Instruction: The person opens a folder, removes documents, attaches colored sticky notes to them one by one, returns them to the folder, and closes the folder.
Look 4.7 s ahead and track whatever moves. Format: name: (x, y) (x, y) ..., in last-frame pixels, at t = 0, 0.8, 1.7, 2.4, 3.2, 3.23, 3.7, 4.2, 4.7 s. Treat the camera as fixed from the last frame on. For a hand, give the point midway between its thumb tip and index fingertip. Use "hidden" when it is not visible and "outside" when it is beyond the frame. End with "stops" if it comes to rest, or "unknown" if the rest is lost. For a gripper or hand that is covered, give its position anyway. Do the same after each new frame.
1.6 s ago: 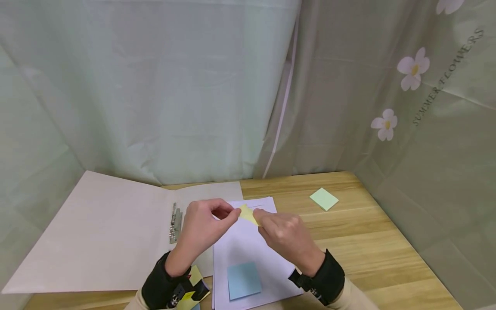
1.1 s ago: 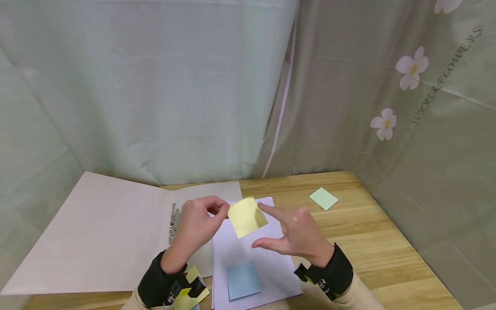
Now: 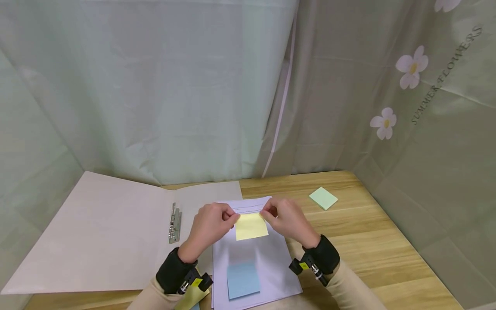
yellow sticky note: (251, 226) (252, 245) (246, 246) (250, 249) (250, 249) (250, 249) (243, 251) (252, 249) (251, 249)
left hand: (228, 221) (229, 239) (228, 240) (227, 240) (225, 250) (224, 250) (224, 254) (229, 251) (224, 251)
right hand: (254, 216) (253, 235) (241, 240) (250, 247) (252, 250) (252, 250) (244, 257) (259, 247) (257, 249)

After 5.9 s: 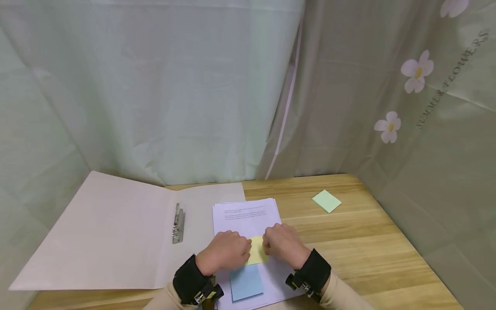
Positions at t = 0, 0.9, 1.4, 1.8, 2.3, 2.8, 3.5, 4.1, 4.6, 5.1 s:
white sheet with a short printed paragraph: (251, 231) (251, 231) (251, 231) (251, 231) (251, 231) (251, 231) (251, 231) (251, 231) (256, 247) (253, 245)
left hand: (236, 255) (225, 251) (226, 252) (225, 252) (239, 253) (219, 253) (219, 256) stops
right hand: (263, 250) (261, 251) (260, 252) (262, 252) (262, 251) (261, 251) (266, 231) (262, 234) (255, 229) (259, 211)

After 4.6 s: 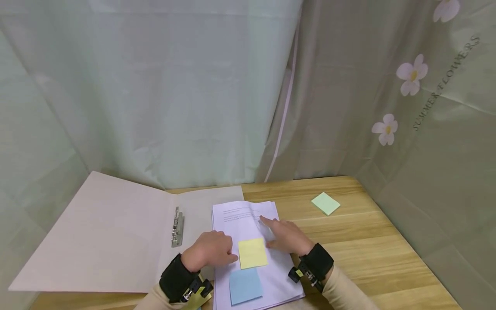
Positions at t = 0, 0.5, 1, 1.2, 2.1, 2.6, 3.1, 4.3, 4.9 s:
white sheet with a short printed paragraph: (253, 248) (248, 247) (259, 241) (273, 239) (302, 237) stops
green sticky note pad: (325, 203) (325, 203) (325, 203) (325, 203) (325, 203) (325, 203) (324, 200) (324, 202) (328, 180)
left hand: (222, 260) (221, 261) (225, 252) (227, 247) (226, 248) (225, 249) (225, 250) (225, 249) (227, 245)
right hand: (254, 232) (258, 214) (268, 215) (280, 219) (312, 220) (316, 207) (318, 203) (318, 211) (322, 192)

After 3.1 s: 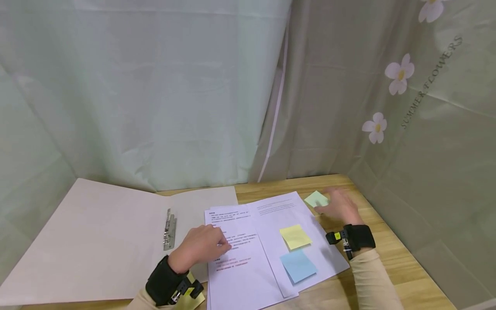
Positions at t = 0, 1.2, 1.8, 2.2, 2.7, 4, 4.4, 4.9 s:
green sticky note pad: (316, 200) (316, 201) (320, 180) (299, 177) (274, 196) (236, 220) (237, 219) (245, 225)
left hand: (220, 251) (220, 250) (221, 246) (218, 231) (219, 225) (227, 223) (226, 222) (234, 229)
right hand: (311, 202) (312, 210) (315, 191) (296, 189) (274, 209) (258, 203) (257, 215) (248, 229)

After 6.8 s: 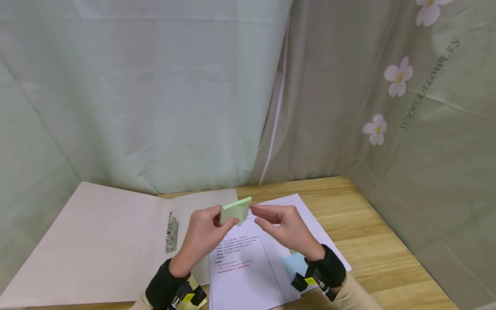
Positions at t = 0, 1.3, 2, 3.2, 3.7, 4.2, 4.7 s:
green sticky note pad: (236, 211) (241, 217) (234, 214) (185, 213) (183, 222) (188, 260) (184, 290)
single green sticky note: hidden (260, 219) (257, 218) (282, 200) (278, 201) stops
left hand: (224, 224) (233, 232) (225, 227) (182, 221) (178, 231) (173, 267) (173, 290)
right hand: (245, 216) (251, 219) (260, 223) (280, 204) (277, 206) stops

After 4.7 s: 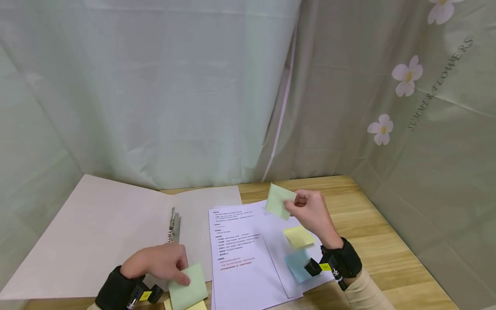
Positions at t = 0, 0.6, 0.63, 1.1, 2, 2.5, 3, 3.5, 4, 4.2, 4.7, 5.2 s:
green sticky note pad: (189, 287) (189, 288) (189, 287) (189, 288) (192, 302) stops
single green sticky note: (280, 201) (279, 202) (279, 202) (279, 202) (279, 201) (278, 204) (268, 207) (250, 219) (250, 226) (251, 228) (251, 233) (244, 252)
left hand: (176, 285) (178, 279) (178, 279) (187, 264) (189, 270) (199, 226) (213, 213) (229, 220) (223, 218) (224, 219) (224, 225) (221, 253)
right hand: (278, 206) (278, 206) (278, 206) (278, 206) (278, 207) (279, 209) (270, 214) (256, 225) (254, 222) (261, 209) (252, 223) (249, 247)

